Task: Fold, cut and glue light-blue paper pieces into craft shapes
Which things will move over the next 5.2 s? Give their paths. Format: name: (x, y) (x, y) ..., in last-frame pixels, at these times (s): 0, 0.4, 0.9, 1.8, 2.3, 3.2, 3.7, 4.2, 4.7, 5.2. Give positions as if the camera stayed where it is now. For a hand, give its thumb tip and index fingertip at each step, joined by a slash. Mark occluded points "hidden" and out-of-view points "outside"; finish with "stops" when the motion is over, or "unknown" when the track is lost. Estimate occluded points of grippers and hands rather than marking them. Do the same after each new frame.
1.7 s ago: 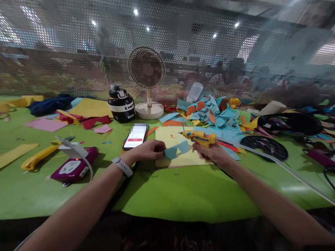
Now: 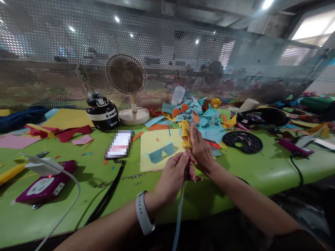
yellow hot glue gun: (185, 134) (206, 131) (177, 154) (173, 153) (172, 155) stops
light-blue glasses-shaped paper cutout: (162, 152) (162, 152) (156, 156) stops
left hand: (192, 151)/(195, 163) (156, 149)/(155, 149) (147, 158)/(150, 156) (154, 162)/(152, 155) stops
right hand: (188, 143)/(191, 123) (191, 130)/(191, 132) (167, 164)/(172, 170) (163, 162)/(166, 163) (162, 163)/(167, 163) (162, 163)/(167, 163) (161, 164)/(164, 161) (161, 164)/(164, 162) (161, 164)/(165, 162) (163, 164)/(172, 166)

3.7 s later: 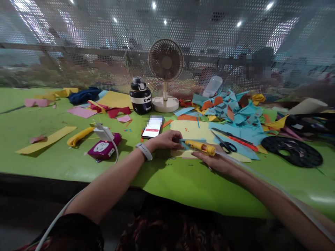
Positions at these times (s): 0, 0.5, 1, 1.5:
right hand: (192, 153)/(193, 151) (192, 153)/(194, 152) (192, 153)/(194, 153) (193, 154)/(201, 158)

